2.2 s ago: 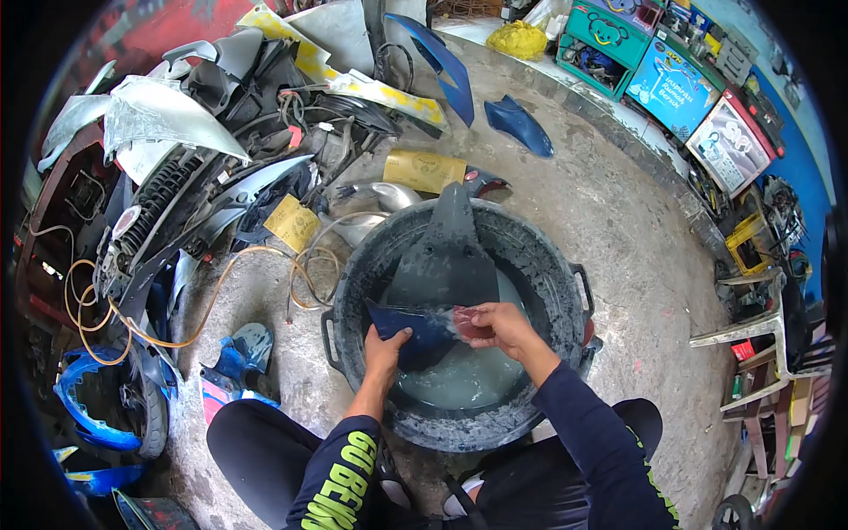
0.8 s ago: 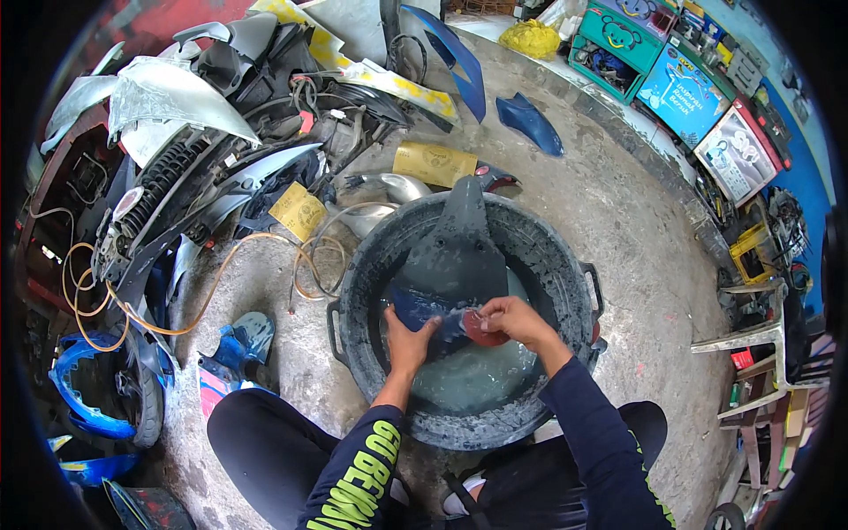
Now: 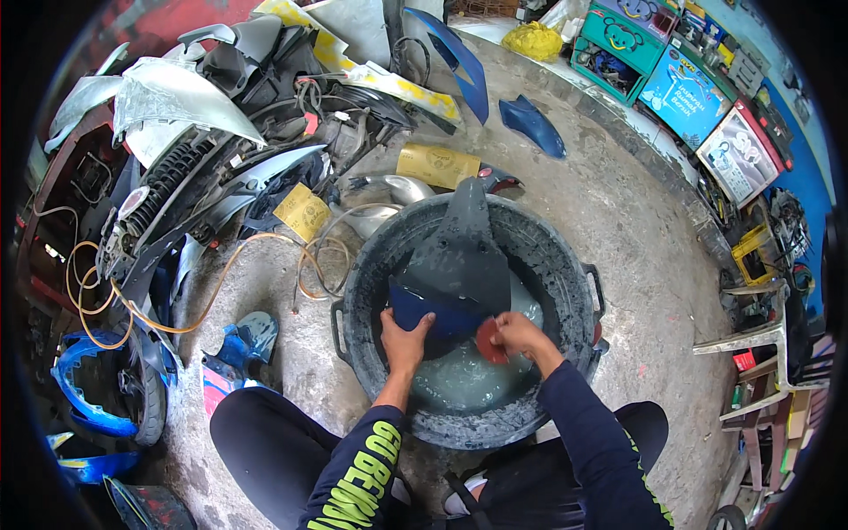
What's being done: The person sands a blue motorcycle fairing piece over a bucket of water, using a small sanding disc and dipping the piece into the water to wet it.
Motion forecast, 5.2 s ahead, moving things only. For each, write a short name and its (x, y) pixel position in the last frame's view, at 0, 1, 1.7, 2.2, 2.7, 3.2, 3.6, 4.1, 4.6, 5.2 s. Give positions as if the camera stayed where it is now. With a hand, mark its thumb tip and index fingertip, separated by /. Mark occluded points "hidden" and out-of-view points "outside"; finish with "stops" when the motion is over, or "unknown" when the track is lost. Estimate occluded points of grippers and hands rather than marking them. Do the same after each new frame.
dark blue triangular fairing piece: (437, 318) (450, 318) (479, 324) (470, 340) (482, 335) (485, 336) (474, 339) (476, 334) stops
red sanding disc: (492, 342) (501, 346) (500, 299) (524, 296) (542, 269) (536, 275) (532, 280) (534, 275) (536, 273) (542, 274)
left hand: (430, 314)/(398, 310) (432, 310)/(421, 312) (472, 321)/(478, 302) (470, 360)/(473, 312) (466, 365)/(474, 312) (458, 366)/(469, 311) (454, 366)/(463, 312) (453, 360)/(464, 308) (455, 361)/(462, 307) (460, 360)/(471, 307)
right hand: (491, 336)/(488, 330) (500, 338)/(495, 335) (511, 304)/(497, 288) (483, 332)/(489, 312) (504, 293)/(512, 290) (518, 280)/(527, 279) (493, 307)/(502, 307) (504, 295)/(509, 296) (501, 295)/(505, 289) (514, 296)/(515, 289)

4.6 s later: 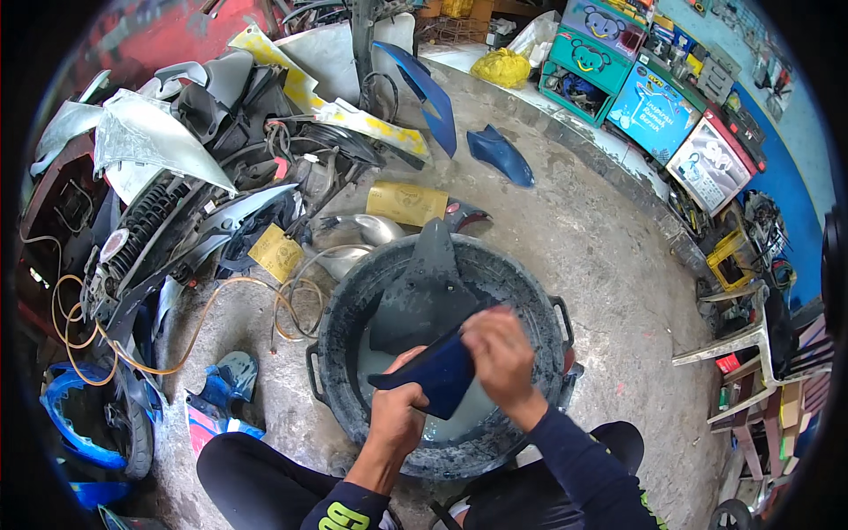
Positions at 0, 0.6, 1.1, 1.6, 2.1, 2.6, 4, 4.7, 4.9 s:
dark blue triangular fairing piece: (441, 372) (447, 371) (449, 371) (449, 371) (449, 369) (449, 364) (427, 367) (421, 364) (433, 365)
right hand: (465, 337)/(469, 331) (477, 338)/(478, 331) (473, 336)/(476, 330) (482, 327)/(483, 320) (484, 321)/(485, 315) (484, 324)/(484, 312) (459, 354)/(450, 337) (439, 368)/(436, 351) (454, 342)/(450, 325)

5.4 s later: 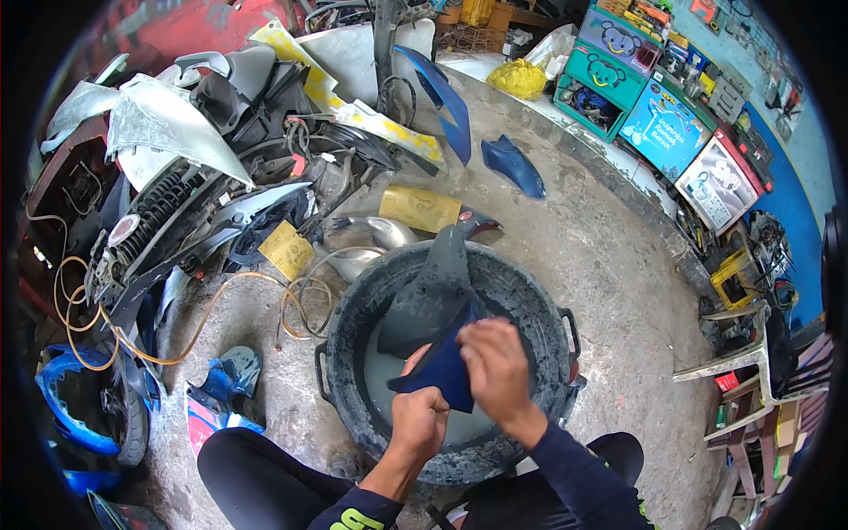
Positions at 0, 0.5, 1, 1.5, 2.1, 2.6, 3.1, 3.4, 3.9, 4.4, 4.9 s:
dark blue triangular fairing piece: (445, 368) (445, 368) (447, 368) (454, 370) (444, 376) (427, 367) (419, 373) (415, 379) (432, 370) (429, 382) (448, 410)
red sanding disc: hidden (489, 327) (491, 326) (502, 317) (491, 331) (485, 356) (488, 389) (447, 363) (461, 347) (443, 352) (462, 362)
left hand: (439, 405)/(433, 347) (446, 403)/(442, 344) (445, 400)/(445, 343) (443, 404)/(445, 348) (437, 402)/(445, 353) (405, 384)/(409, 357) (394, 372)/(385, 367) (399, 368)/(395, 365) (399, 354)/(418, 356) (417, 350)/(424, 345) (430, 341)/(423, 362)
right hand: (468, 351)/(464, 335) (463, 356)/(461, 337) (464, 361)/(461, 347) (479, 344)/(476, 332) (462, 359)/(459, 353) (493, 338)/(484, 342) (475, 379)/(471, 379) (453, 350)/(442, 352) (462, 348)/(455, 342) (443, 372)/(434, 351) (461, 383)/(450, 367)

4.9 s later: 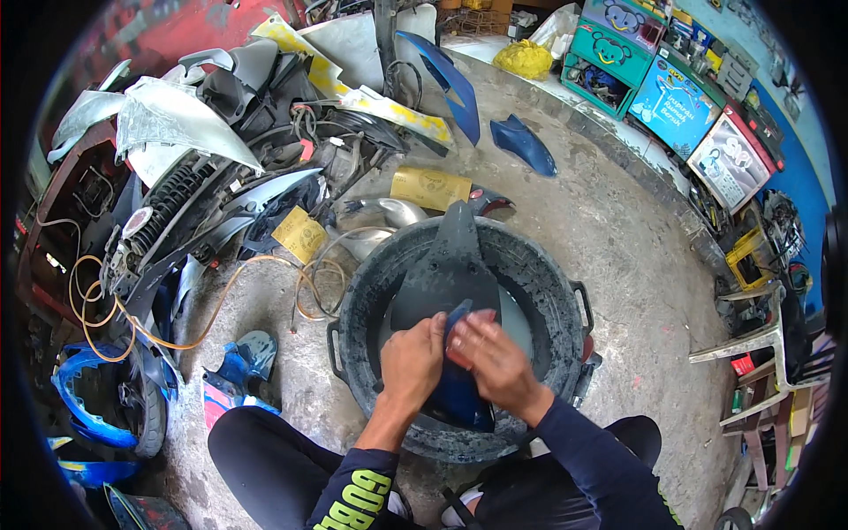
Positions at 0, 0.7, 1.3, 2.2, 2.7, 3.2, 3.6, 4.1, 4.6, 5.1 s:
dark blue triangular fairing piece: (457, 384) (451, 381) (466, 375) (465, 360) (475, 362) (469, 393) (463, 396) (463, 394) (468, 390) (468, 383)
red sanding disc: (470, 334) (467, 334) (480, 308) (520, 277) (496, 304) (501, 298) (498, 313) (500, 302) (513, 295) (495, 308)
left hand: (438, 313)/(432, 337) (442, 310)/(433, 332) (453, 312)/(441, 336) (458, 309)/(451, 320) (482, 338)/(464, 315) (500, 372)/(453, 339) (495, 377)/(451, 345) (494, 371)/(449, 341) (497, 366)/(450, 342) (489, 355)/(445, 332)
right hand: (469, 357)/(458, 339) (466, 355)/(456, 338) (477, 336)/(467, 307) (536, 259)/(521, 260) (491, 302)/(492, 279) (486, 297)/(501, 276) (482, 310)/(499, 307) (480, 304)/(500, 296) (494, 288)/(508, 288) (482, 305)/(494, 296)

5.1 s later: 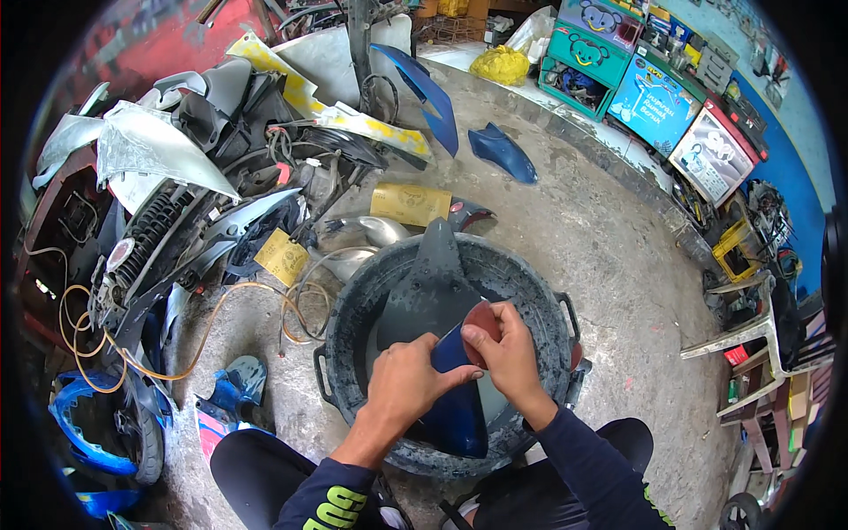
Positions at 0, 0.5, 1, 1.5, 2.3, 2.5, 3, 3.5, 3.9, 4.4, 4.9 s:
red sanding disc: (480, 327) (487, 331) (481, 328) (486, 331) (485, 332) (486, 321) (486, 325) (488, 328) (486, 337) (490, 315) (506, 314)
left hand: (476, 375)/(431, 354) (478, 372)/(438, 360) (449, 337)/(437, 353) (447, 335)/(436, 351) (446, 333)/(435, 349) (449, 331)/(436, 348) (448, 333)/(437, 349) (449, 336)/(438, 352) (452, 335)/(439, 351) (457, 342)/(441, 358) (449, 334)/(438, 351)
right hand: (467, 325)/(478, 315) (472, 333)/(484, 325) (466, 324)/(481, 313) (468, 336)/(484, 326) (465, 334)/(481, 324) (465, 334)/(480, 323) (469, 325)/(482, 318) (470, 330)/(486, 323) (473, 333)/(484, 330) (479, 313)/(486, 305) (502, 293)/(502, 294)

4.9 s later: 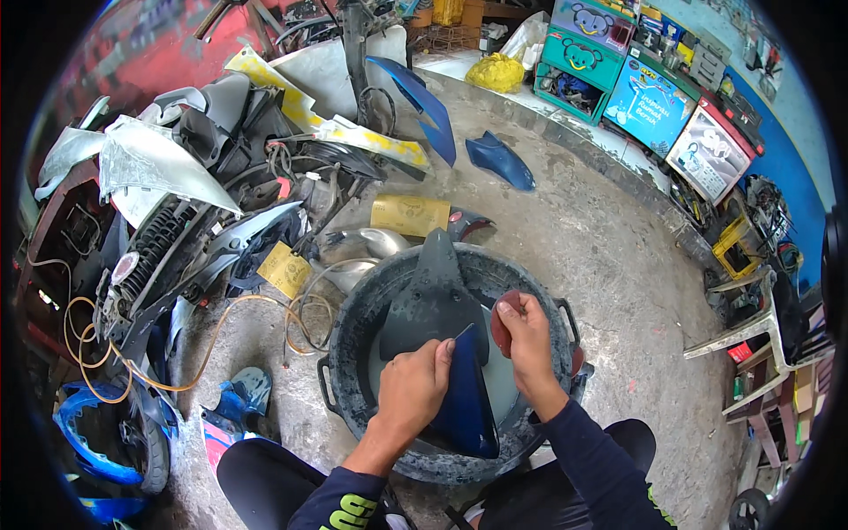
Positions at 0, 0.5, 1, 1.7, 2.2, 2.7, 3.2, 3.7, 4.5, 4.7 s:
red sanding disc: (505, 322) (486, 323) (481, 328) (479, 334) (479, 332) (481, 321) (483, 333) (484, 326) (485, 320) (500, 309)
left hand: (449, 343)/(439, 360) (460, 361)/(448, 347) (462, 365)/(451, 348) (465, 364)/(456, 347) (460, 363)/(450, 347) (455, 355)/(448, 343) (458, 365)/(448, 353) stops
right hand: (501, 302)/(500, 302) (476, 321)/(485, 313) (472, 330)/(482, 312) (474, 327)/(484, 309) (472, 330)/(478, 315) (480, 310)/(482, 311) (478, 317)/(488, 312) (472, 325)/(480, 311) (478, 318)/(481, 305) (491, 302)/(495, 293)

